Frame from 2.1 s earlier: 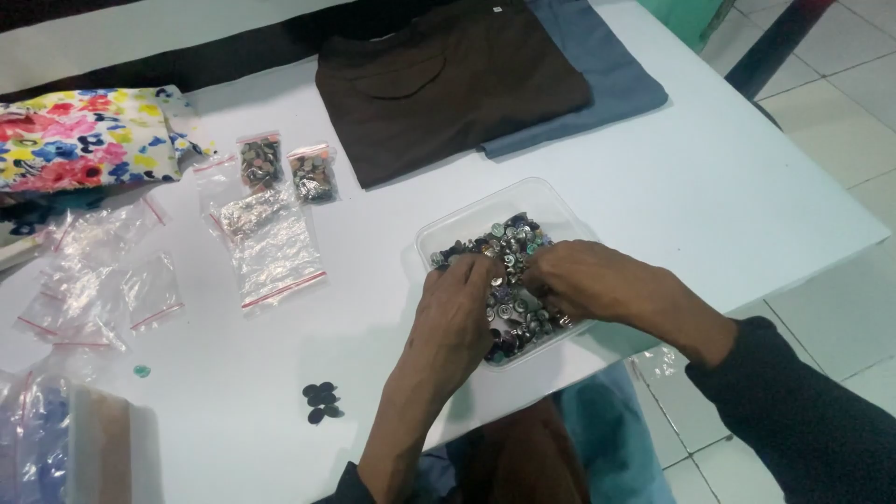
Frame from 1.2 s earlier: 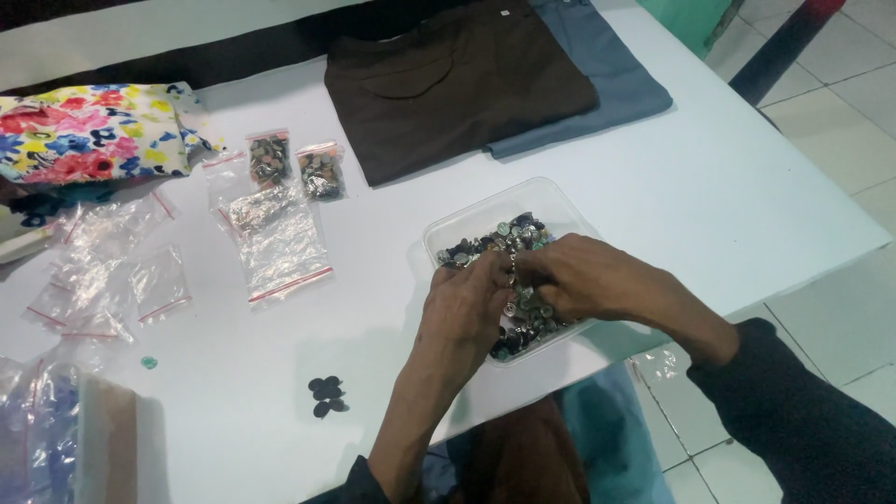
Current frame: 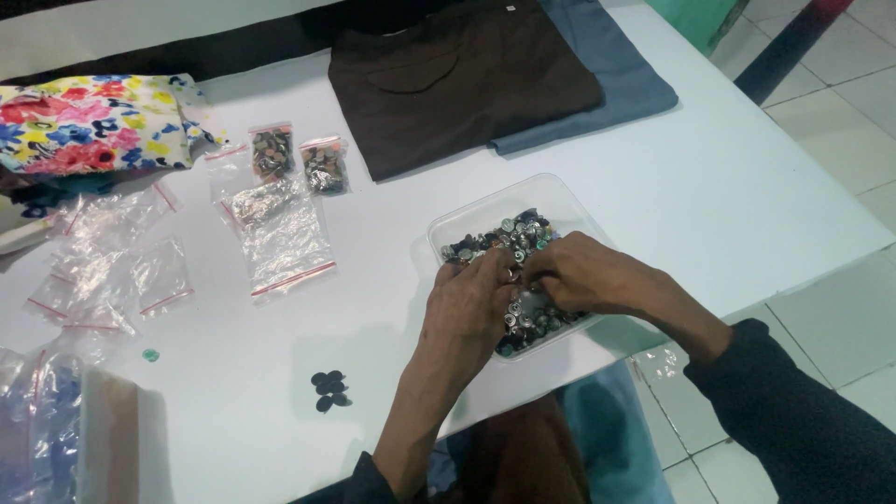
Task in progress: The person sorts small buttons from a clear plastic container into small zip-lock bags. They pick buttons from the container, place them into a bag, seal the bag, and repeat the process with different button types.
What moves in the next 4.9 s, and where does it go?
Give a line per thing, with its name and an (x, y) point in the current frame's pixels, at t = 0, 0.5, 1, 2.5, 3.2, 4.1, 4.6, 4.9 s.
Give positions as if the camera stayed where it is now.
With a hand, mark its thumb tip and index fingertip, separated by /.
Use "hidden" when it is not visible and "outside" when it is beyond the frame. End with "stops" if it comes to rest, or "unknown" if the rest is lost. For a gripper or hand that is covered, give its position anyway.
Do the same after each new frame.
small clear zip-lock bag with red strip: (161, 274) (161, 274) (161, 274) (161, 274) (161, 274) (180, 276) (171, 296) (137, 313)
pair of black buttons: hidden (516, 270) (519, 263) (337, 411) hidden hidden hidden hidden
left hand: (510, 289)/(516, 270) (508, 290)/(517, 274) (507, 280)/(513, 270) (336, 421)/(314, 414) (204, 398)/(195, 368) (164, 415)/(156, 362) (165, 407)/(174, 363) (130, 420)/(163, 364)
right hand: (542, 278)/(531, 285) (526, 276)/(507, 279) (529, 277)/(513, 261) (353, 418)/(341, 398) (243, 404)/(202, 388) (219, 298)/(212, 296) (202, 285)/(206, 286) (188, 318)/(197, 303)

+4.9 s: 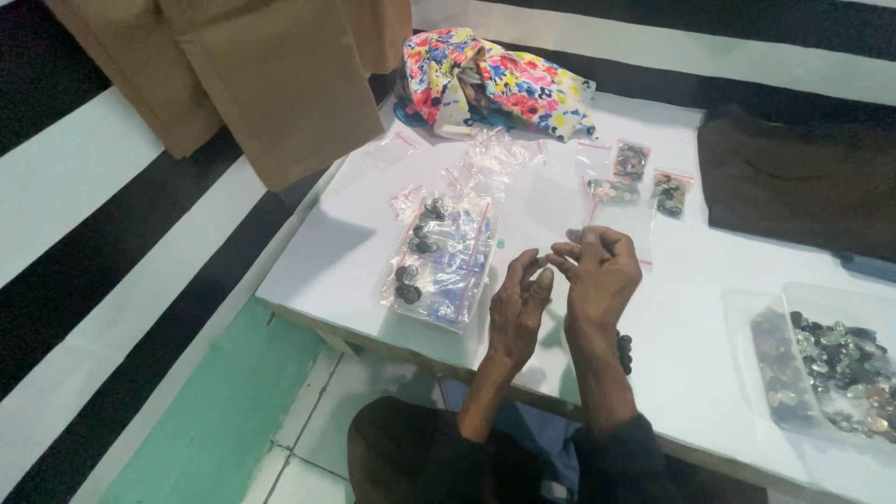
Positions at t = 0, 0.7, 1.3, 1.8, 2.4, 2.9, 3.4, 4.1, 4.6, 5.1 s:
small clear zip-lock bag with red strip: (556, 213) (637, 312) (640, 300) (628, 315) (633, 318) (634, 321) (644, 346) (686, 367) (669, 384) (651, 438)
left hand: (547, 271)/(535, 253) (627, 323)/(623, 320) (637, 341)/(600, 312) (634, 332)/(638, 324) (620, 330)/(628, 315) (627, 327)/(630, 315) (632, 338)/(628, 346) (672, 397)/(693, 365) (659, 411)/(667, 395) (646, 464)/(655, 457)
right hand: (588, 235)/(587, 230) (661, 351)/(666, 319) (655, 330)/(653, 324) (660, 325)/(675, 311) (642, 362)/(645, 320) (633, 356)/(636, 323) (669, 378)/(654, 349) (728, 404)/(694, 365) (742, 437)/(683, 401) outside/(659, 465)

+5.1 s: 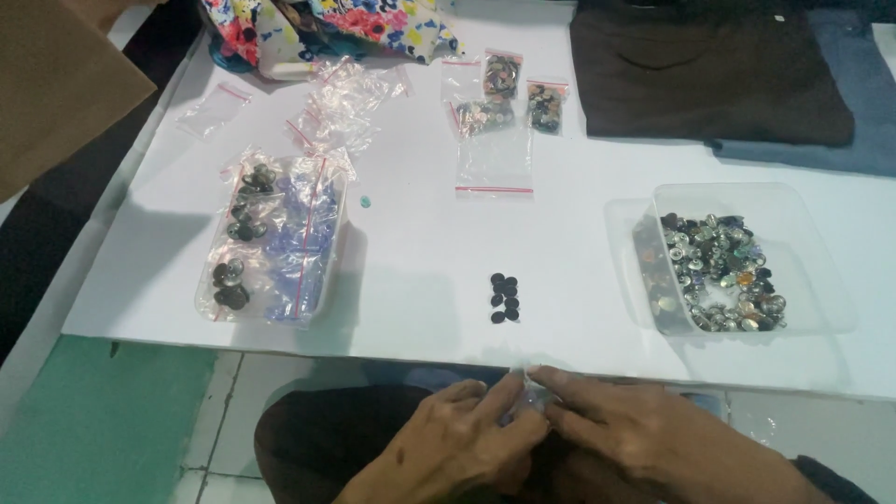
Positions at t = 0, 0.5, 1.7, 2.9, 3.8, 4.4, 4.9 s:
small clear zip-lock bag with red strip: (528, 395) (500, 362) (469, 307) (464, 300) (469, 289) stops
bunch of black buttons: (504, 297) (504, 297) (504, 297) (497, 280) (487, 277) (526, 275) (469, 278)
left hand: (525, 424)/(532, 416) (493, 396)/(493, 379) (453, 316)/(462, 294) (447, 310)/(454, 292) (467, 293)/(470, 278) (451, 293)/(453, 277) (461, 290)/(462, 275)
right hand: (571, 467)/(542, 417) (553, 390)/(519, 364) (535, 300)/(519, 297) (515, 318)/(490, 296) (496, 276)/(474, 259) (528, 277)/(520, 257) (478, 271)/(467, 243)

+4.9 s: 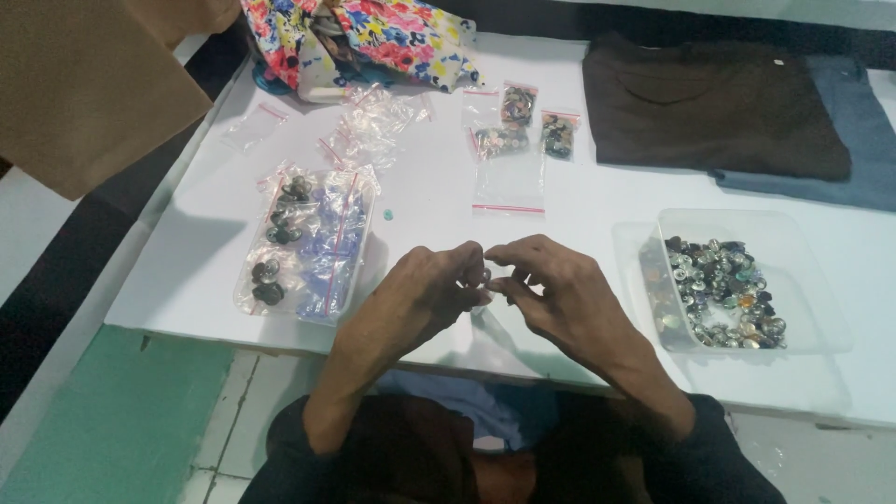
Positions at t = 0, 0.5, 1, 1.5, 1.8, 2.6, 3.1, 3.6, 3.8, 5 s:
small clear zip-lock bag with red strip: (484, 298) (483, 302) (483, 299) (506, 304) (510, 307) (509, 327) (511, 279) (447, 266) (351, 208) (313, 183)
bunch of black buttons: (491, 286) (496, 297) (501, 309) (506, 320) (509, 321) (507, 338) (505, 309) (422, 288) (317, 221) (292, 182)
left hand: (481, 298)/(483, 284) (469, 295)/(473, 279) (474, 301)/(478, 292) (508, 301)/(497, 294) (521, 298)/(514, 292) (514, 318)/(502, 291) (504, 321)/(492, 307) (407, 296)/(386, 257) (299, 215)/(291, 195) (273, 171)/(279, 154)
right hand: (498, 281)/(489, 254) (518, 299)/(509, 285) (495, 286)/(485, 261) (517, 311)/(515, 253) (531, 313)/(523, 267) (522, 323)/(517, 310) (541, 259)/(537, 257) (483, 279)/(495, 208) (381, 242)/(357, 211) (326, 220)/(325, 190)

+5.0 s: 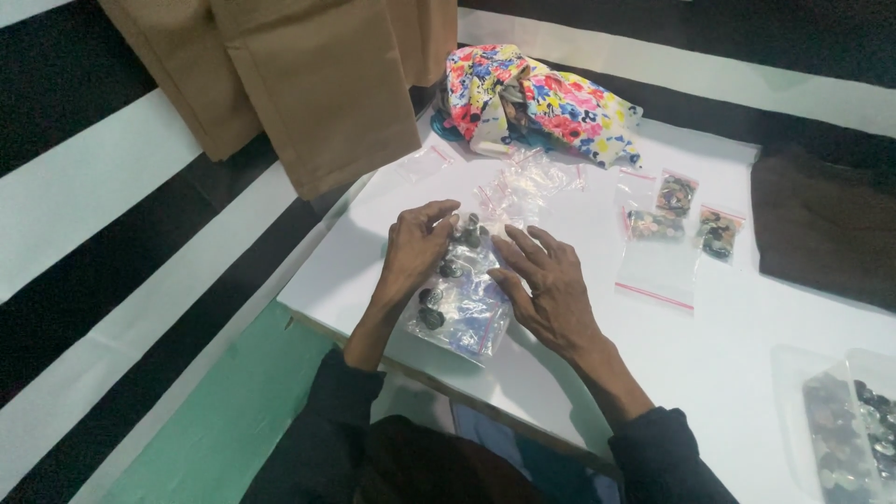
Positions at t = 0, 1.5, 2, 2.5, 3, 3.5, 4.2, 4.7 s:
left hand: (455, 218)/(460, 203) (453, 218)/(455, 205) (442, 212)/(437, 194) (762, 394)/(774, 380) (864, 425)/(882, 418) (880, 451)/outside outside outside
right hand: (492, 272)/(492, 243) (495, 273)/(491, 240) (528, 279)/(529, 242) (893, 376)/(886, 353) outside outside outside outside

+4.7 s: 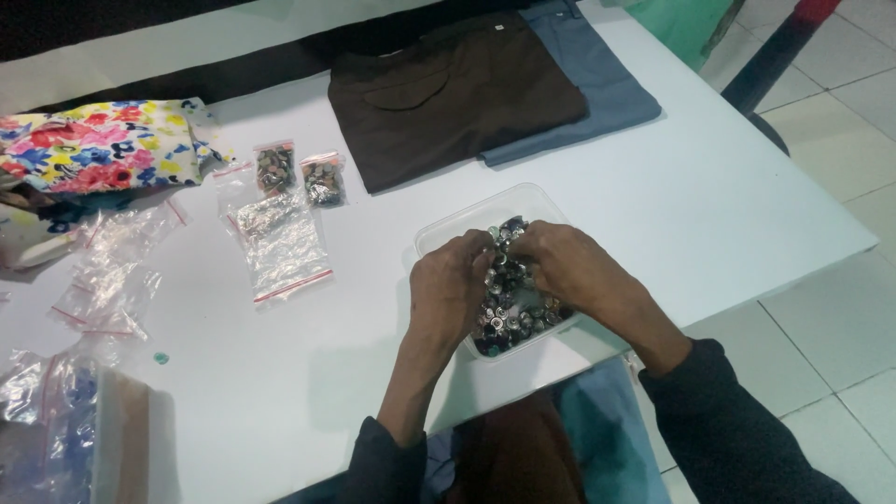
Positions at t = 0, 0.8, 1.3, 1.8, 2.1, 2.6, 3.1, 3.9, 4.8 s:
small dark buttons: hidden (503, 239) (503, 243) (497, 243) (497, 242) (496, 253) (493, 242) (321, 328) (312, 330)
left hand: (484, 259)/(490, 243) (498, 258)/(501, 234) (497, 255)/(496, 249) (490, 259)/(483, 228) (489, 258)/(491, 243) (491, 258)/(495, 252) (497, 249)/(495, 237) (313, 335)/(313, 325) (315, 337)/(309, 321)
right hand: (532, 258)/(512, 257) (512, 239)/(502, 243) (507, 242)/(493, 245) (513, 248)/(495, 232) (514, 247)/(498, 230) (502, 257)/(488, 240) (505, 251)/(492, 235) (332, 320)/(326, 312) (322, 334)/(317, 317)

